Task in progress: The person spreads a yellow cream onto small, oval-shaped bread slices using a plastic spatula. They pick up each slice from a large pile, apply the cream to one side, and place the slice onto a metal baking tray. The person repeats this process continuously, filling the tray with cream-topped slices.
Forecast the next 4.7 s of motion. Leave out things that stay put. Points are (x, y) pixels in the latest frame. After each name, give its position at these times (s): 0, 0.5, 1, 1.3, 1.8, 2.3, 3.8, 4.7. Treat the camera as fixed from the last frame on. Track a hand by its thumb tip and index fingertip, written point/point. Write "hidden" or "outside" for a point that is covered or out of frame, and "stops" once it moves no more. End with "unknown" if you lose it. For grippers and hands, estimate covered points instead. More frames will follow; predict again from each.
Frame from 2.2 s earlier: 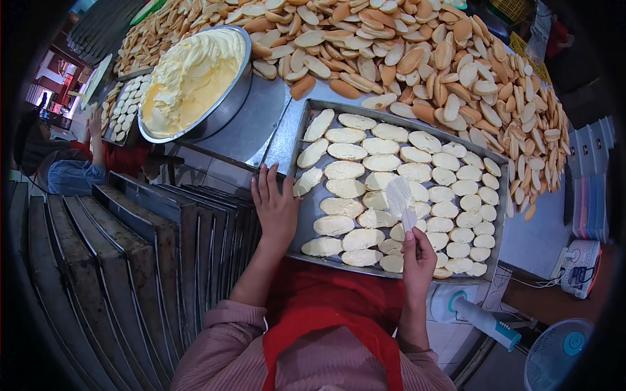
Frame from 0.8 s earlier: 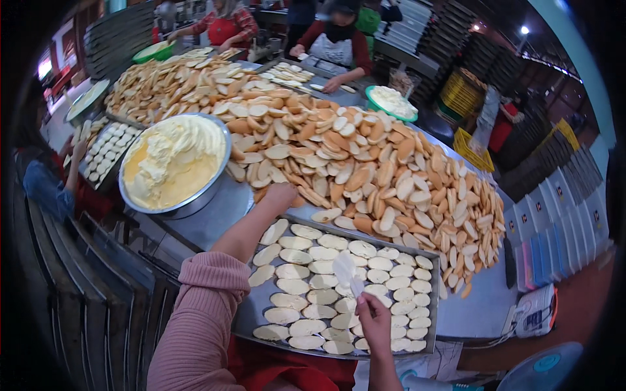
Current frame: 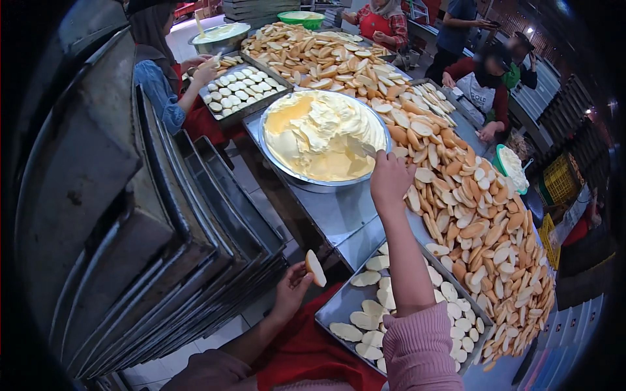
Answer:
plastic spatula: (366, 149) (360, 164) (353, 156) (340, 164) (356, 204) (384, 259) (399, 309) (402, 313)
oval bread slice: (315, 268) (319, 228) (339, 248) (331, 244) (326, 216) (374, 250) (414, 320) (428, 302)
left hand: (310, 275)/(306, 262) (312, 236)/(317, 227) (328, 251)/(333, 244) (321, 249)/(326, 242) (313, 224)/(323, 218) (352, 250)/(359, 245) (379, 304)/(383, 297) (383, 297)/(383, 285)
right hand: (381, 163)/(380, 161) (375, 187)/(372, 188) (370, 165)/(371, 165) (356, 175)/(356, 176) (378, 215)/(373, 218) (415, 286)/(414, 274) (416, 326)/(404, 327) (404, 328)/(382, 328)

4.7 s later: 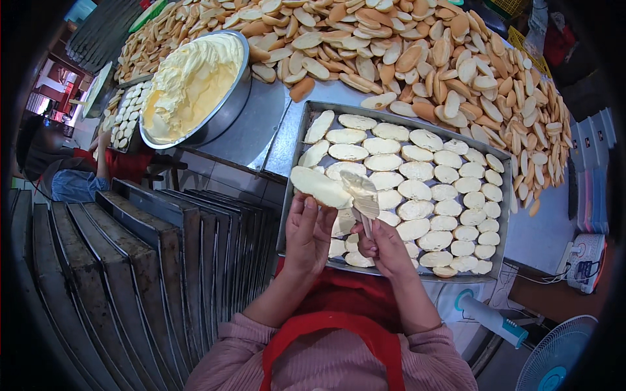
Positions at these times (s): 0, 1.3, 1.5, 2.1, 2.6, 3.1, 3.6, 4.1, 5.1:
plastic spatula: (363, 200) (361, 196) (378, 194) (378, 199) (380, 202) (378, 202) (366, 207) (366, 204) (397, 193)
oval bread slice: (320, 187) (312, 223) (292, 208) (306, 204) (306, 203) (313, 198) stops
left hand: (310, 199)/(310, 183) (317, 231)/(280, 224) (301, 223)/(279, 202) (306, 216)/(297, 197) (308, 227)/(291, 202) (304, 216)/(284, 193) (293, 206)/(309, 190) (277, 204)/(331, 198) (307, 84)/(305, 82)
right hand: (376, 219)/(351, 231) (384, 216)/(367, 238) (400, 209)/(381, 228) (397, 217)/(378, 233) (399, 219)/(379, 234) (397, 219)/(378, 234) (389, 224)/(369, 239) (386, 220)/(368, 236) (414, 211)/(395, 226)

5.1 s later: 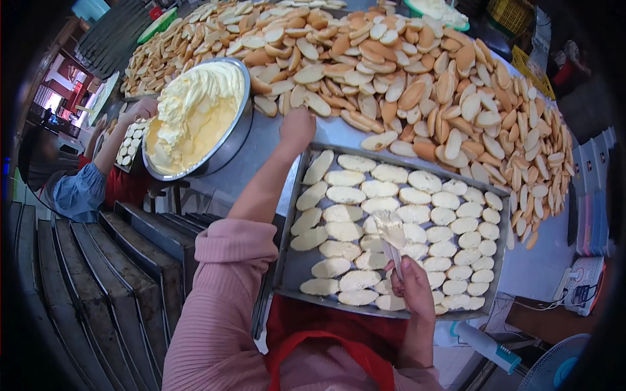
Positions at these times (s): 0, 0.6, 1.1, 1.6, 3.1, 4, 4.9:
plastic spatula: (391, 239) (373, 193) (213, 126) (215, 132) (376, 248) (391, 236) (381, 258)
oval bread slice: (298, 98) (291, 109) (256, 229) (248, 238) (356, 254) (359, 288) (318, 256)
left hand: (309, 118)/(307, 115) (292, 117)/(290, 113) (247, 230)/(254, 221) (236, 243)/(248, 225) (345, 262)/(348, 247) (350, 288)/(357, 259) (328, 268)/(305, 250)
right hand: (407, 259)/(388, 270) (397, 216)/(380, 227) (236, 116)/(241, 116) (229, 126)/(239, 123) (397, 263)/(399, 258) (411, 261)/(409, 254) (393, 288)/(398, 278)

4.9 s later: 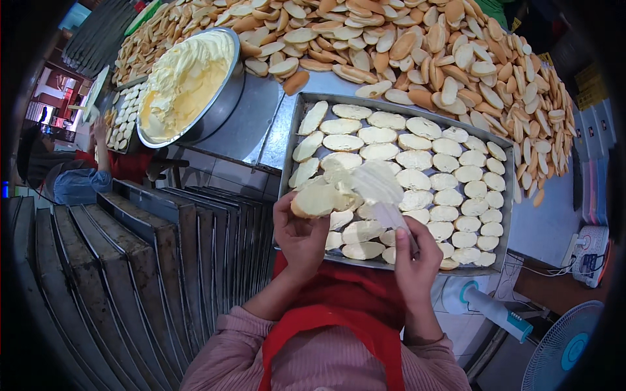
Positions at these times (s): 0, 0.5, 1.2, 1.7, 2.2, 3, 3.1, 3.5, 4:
plastic spatula: (382, 199) (381, 193) (376, 233) (375, 232) (390, 211) (394, 201) (421, 195) (415, 198) (413, 197)
oval bread slice: (315, 200) (325, 237) (322, 248) (322, 246) (317, 237) (294, 225) (292, 217) (303, 213) (297, 226)
left hand: (326, 212)/(300, 194) (334, 240)/(302, 234) (330, 257)/(305, 248) (330, 255)/(307, 241) (321, 239)/(294, 232) (298, 233)/(276, 220) (291, 229)/(276, 215) (296, 224)/(288, 210) (290, 241)/(280, 221)
right hand: (398, 231)/(402, 221) (401, 221)/(397, 214) (404, 249)/(390, 262) (405, 244)/(394, 252) (410, 235)/(390, 253) (406, 226)/(382, 237) (428, 220)/(404, 229) (425, 223)/(400, 232) (423, 222)/(399, 231)

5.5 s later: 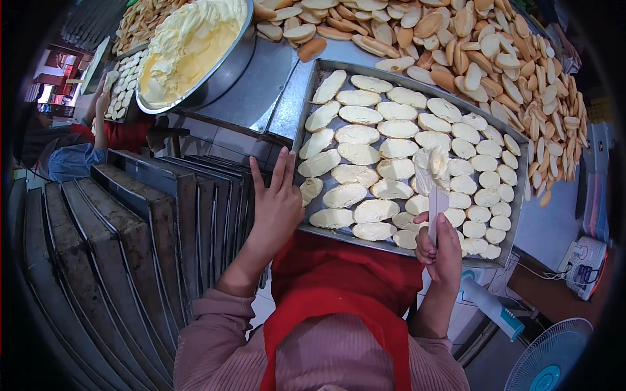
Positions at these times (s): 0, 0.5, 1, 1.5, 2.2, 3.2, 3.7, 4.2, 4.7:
plastic spatula: (435, 186) (438, 187) (438, 184) (450, 177) (391, 91) (419, 190) (405, 160) (366, 191) (395, 176)
oval bread slice: hidden hidden hidden (292, 24) (362, 155) (368, 162) (360, 159) (345, 182) (342, 190)
left hand: (295, 202)/(291, 196) (304, 202)/(299, 180) (318, 74)/(309, 72) (297, 39)/(290, 34) (352, 159)/(355, 144) (352, 165)/(367, 150) (356, 184)/(348, 152) (355, 189)/(316, 164) (347, 197)/(311, 177)
right hand: (444, 212)/(418, 220) (446, 213)/(418, 220) (447, 207)/(422, 214) (457, 200)/(434, 206) (400, 117)/(371, 128) (437, 216)/(440, 208) (427, 189)/(427, 183) (395, 217)/(401, 208) (406, 208)/(408, 204)

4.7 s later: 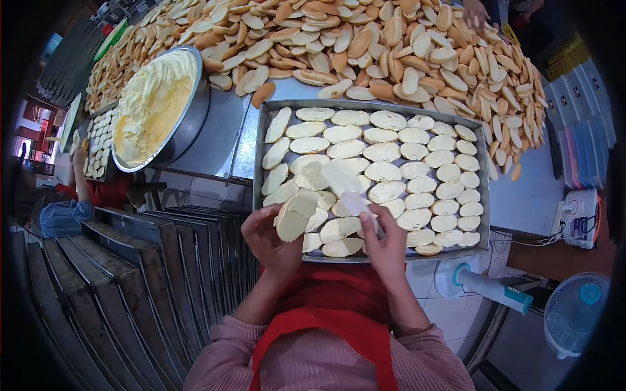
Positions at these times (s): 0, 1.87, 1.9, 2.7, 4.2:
plastic spatula: (348, 193) (218, 113) (208, 102) (175, 89) hidden
oval bread slice: (296, 215) (202, 199) (202, 200) (267, 226) (272, 239)
left hand: (304, 221)/(266, 209) (215, 204)/(181, 208) (215, 205)/(182, 209) (269, 238)/(246, 222) (269, 260)/(233, 242)
right hand: (362, 219)/(365, 215) (245, 121)/(245, 108) (236, 109)/(235, 98) (307, 172)/(302, 150) (297, 244)/(276, 211)

